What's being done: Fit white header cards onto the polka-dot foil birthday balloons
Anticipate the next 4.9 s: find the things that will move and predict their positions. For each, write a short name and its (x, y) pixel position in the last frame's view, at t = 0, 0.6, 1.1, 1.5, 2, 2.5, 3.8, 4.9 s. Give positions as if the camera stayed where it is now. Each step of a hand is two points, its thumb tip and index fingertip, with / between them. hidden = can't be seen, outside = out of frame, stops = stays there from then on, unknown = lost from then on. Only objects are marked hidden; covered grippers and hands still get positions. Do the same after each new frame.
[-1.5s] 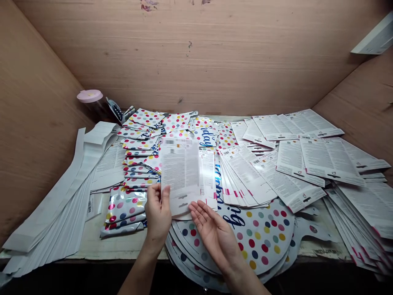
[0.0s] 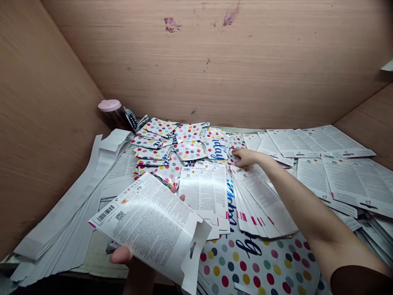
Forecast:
white printed card sleeve: (154, 225) (158, 209) (168, 215) (207, 237) (213, 223) (213, 221) (222, 242) (225, 232)
folded polka-dot foil balloon: (236, 147) (217, 209) (209, 218) hidden hidden hidden hidden hidden
left hand: (107, 241)/(148, 184) (125, 208)/(154, 181) (141, 215)/(179, 188) (180, 212)/(208, 201) (207, 226)/(210, 204) (224, 278)/(221, 232) outside/(221, 283) (213, 268)/(210, 250)
right hand: (229, 158)/(229, 154) (234, 215)/(217, 201) (211, 240)/(192, 223) unknown

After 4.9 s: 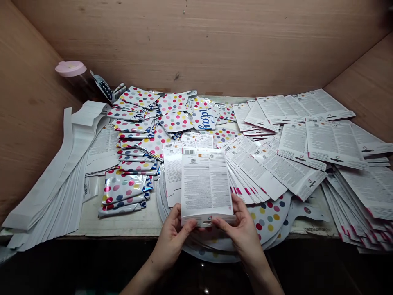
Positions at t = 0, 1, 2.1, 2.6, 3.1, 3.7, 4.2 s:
white printed card sleeve: (206, 188) (337, 142) stops
white printed card sleeve: (175, 168) (181, 162) hidden (133, 179) (144, 178) (156, 176) (192, 194)
folded polka-dot foil balloon: (225, 112) (225, 112) (225, 112) (229, 104) (198, 192) hidden hidden
left hand: (196, 217)/(194, 205) (171, 168)/(163, 167) unknown
right hand: (216, 215)/(226, 192) (277, 173)/(269, 169) (223, 126)/(222, 130) (228, 111)/(226, 109) (210, 201)/(192, 189) (201, 213)/(189, 203) (200, 218)/(187, 196)

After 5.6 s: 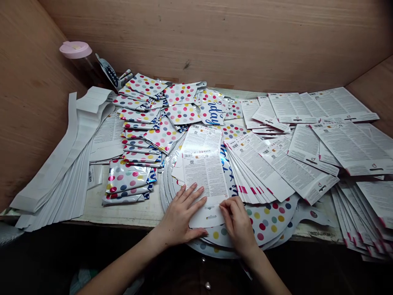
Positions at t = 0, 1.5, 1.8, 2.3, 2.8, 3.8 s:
white printed card sleeve: (206, 185) (204, 179) (208, 181) (243, 185) (383, 139) (304, 112)
white printed card sleeve: (201, 141) (201, 141) (201, 141) (201, 141) (198, 152) (179, 159)
left hand: (207, 234)/(208, 199) (196, 200)/(188, 188) (196, 205)/(185, 207) (215, 207)/(214, 202) (189, 163)/(175, 151) (186, 185)/(168, 164)
right hand: (222, 206)/(219, 206) (216, 203)/(221, 205) (220, 210)/(217, 201) (254, 206)/(261, 186) (377, 131)/(367, 153) (310, 152)/(305, 147)

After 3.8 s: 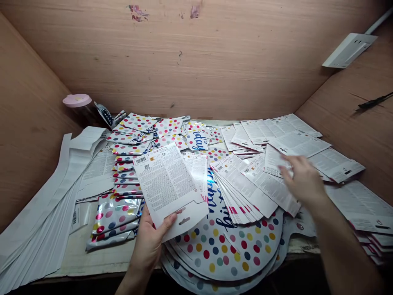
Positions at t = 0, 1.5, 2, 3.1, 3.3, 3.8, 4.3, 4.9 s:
white printed card sleeve: (169, 188) (131, 211) (137, 215) (145, 200) (144, 201) (158, 203) (196, 216) (198, 216)
folded polka-dot foil balloon with blue lettering: (196, 137) (196, 137) (195, 133) (194, 219) (194, 213) (189, 238) hidden hidden
left hand: (177, 214)/(160, 194) (91, 224)/(130, 189) (93, 222)/(124, 189) (125, 201)/(150, 178) (121, 209)/(145, 177) (132, 205)/(166, 177) (184, 206)/(173, 186) (212, 273)/(208, 227)
right hand: (277, 169)/(274, 164) (195, 165)/(190, 174) (196, 146)/(186, 137) (218, 223)/(200, 201) (212, 223)/(199, 200) (210, 233)/(188, 220) (222, 258)/(208, 249) (221, 226)/(216, 225)

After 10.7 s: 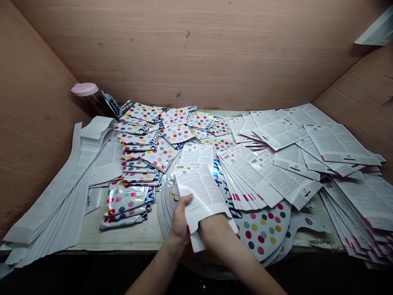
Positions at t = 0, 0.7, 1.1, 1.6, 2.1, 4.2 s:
white printed card sleeve: (201, 197) (203, 208) (202, 208) (203, 209) (202, 208) (322, 134)
left hand: (193, 197)/(198, 187) (205, 262)/(204, 223) (206, 262)/(204, 223) (206, 263)/(204, 221) (205, 263)/(203, 221) (186, 172)/(175, 165)

